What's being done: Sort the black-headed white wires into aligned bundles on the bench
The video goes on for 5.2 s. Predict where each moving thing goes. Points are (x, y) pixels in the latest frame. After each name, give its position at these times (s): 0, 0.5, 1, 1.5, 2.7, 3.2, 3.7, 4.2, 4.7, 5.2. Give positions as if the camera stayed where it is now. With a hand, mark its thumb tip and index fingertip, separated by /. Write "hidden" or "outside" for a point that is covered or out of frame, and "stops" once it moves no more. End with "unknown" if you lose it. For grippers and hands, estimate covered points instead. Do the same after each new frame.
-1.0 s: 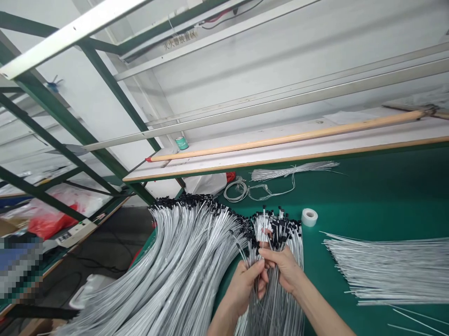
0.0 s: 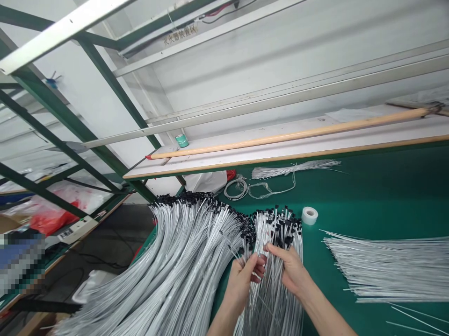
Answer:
left hand: (257, 251)/(264, 266) (268, 258)/(266, 267) (260, 258)/(261, 268) (260, 256)/(261, 266) (263, 258)/(266, 268) (259, 255)/(262, 262) (264, 256)/(267, 270) (261, 255)/(268, 265) (266, 257)/(269, 273) (263, 255)/(267, 269)
right hand: (269, 244)/(270, 248) (257, 248)/(264, 248) (259, 250)/(266, 247) (260, 248)/(269, 253) (258, 250)/(265, 250) (263, 247)/(267, 242) (258, 249)/(262, 246) (263, 248)/(270, 254) (261, 249)/(261, 240) (267, 249)/(270, 248)

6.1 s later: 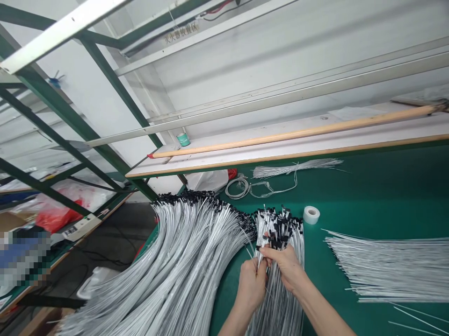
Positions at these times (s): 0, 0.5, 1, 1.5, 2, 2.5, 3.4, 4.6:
bunch of black-headed white wires: (278, 280) (278, 280) (279, 283) (281, 283) (310, 293) (317, 281) (319, 281) (277, 251)
left hand: (267, 256)/(265, 276) (273, 262)/(270, 276) (269, 255)/(272, 268) (272, 263)/(282, 267) (272, 247)/(278, 255) (296, 248)/(292, 249) (295, 235)/(292, 248) (291, 255)/(282, 260)
right hand: (260, 247)/(263, 235) (264, 248)/(267, 235) (264, 249)/(263, 246) (264, 254)/(266, 248) (305, 264)/(305, 260) (309, 260)/(308, 253) (311, 259)/(310, 256) (300, 236)/(303, 242)

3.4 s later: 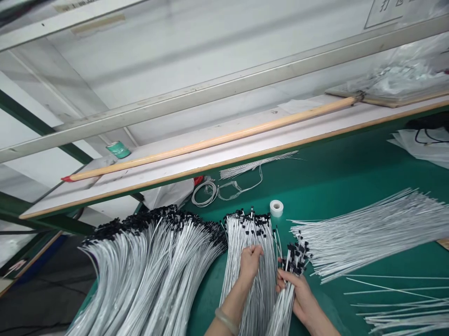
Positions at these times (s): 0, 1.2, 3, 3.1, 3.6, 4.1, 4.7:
bunch of black-headed white wires: (288, 289) (245, 268) (246, 269) (246, 269) (243, 268) stops
left hand: (262, 241)/(262, 256) (259, 269)/(252, 275) (259, 266)/(253, 272) (258, 264)/(253, 271) (258, 271)/(255, 271) (253, 265)/(247, 268) (255, 264)/(248, 268)
right hand: (278, 268)/(278, 261) (269, 238)/(272, 244) (272, 233)/(274, 238) (272, 231)/(277, 239) (261, 227)/(255, 239) (267, 239)/(269, 247) (271, 240)/(272, 248)

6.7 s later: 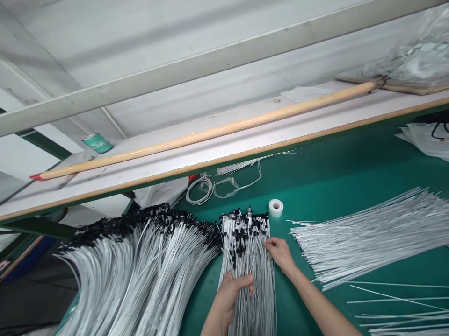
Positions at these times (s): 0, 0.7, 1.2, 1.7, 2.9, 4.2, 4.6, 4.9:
right hand: (263, 242)/(268, 249) (258, 237)/(260, 240) (266, 241)/(269, 251) (260, 241)/(260, 252) (271, 241)/(273, 248) (265, 237)/(265, 240) (255, 237)/(257, 239) (261, 241)/(267, 248)

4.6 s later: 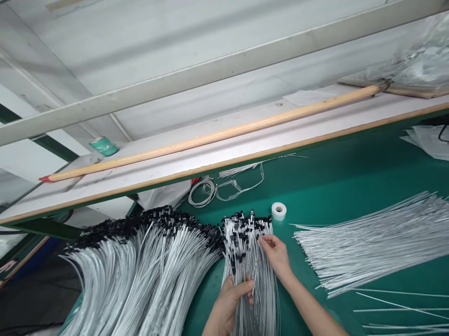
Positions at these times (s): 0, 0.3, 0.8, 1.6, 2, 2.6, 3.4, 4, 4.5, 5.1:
right hand: (258, 241)/(260, 243) (263, 245)/(270, 253) (270, 248)/(270, 254) (261, 244)/(267, 249) (269, 246)/(269, 256) (252, 251)/(258, 262) (271, 242)/(271, 252) (276, 245)/(274, 249) (262, 243)/(265, 251) (259, 250)/(257, 241)

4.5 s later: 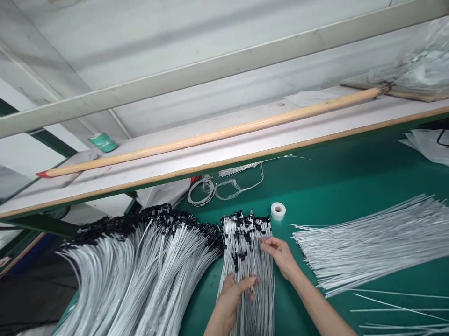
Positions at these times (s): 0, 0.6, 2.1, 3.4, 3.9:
left hand: (255, 274)/(248, 268) (253, 272)/(250, 272) (252, 274)/(248, 274) (254, 272)/(248, 275) (258, 279)/(253, 278)
right hand: (261, 242)/(264, 250) (258, 249)/(256, 241) (252, 244)/(252, 245) (269, 241)/(269, 246) (245, 256)/(245, 257)

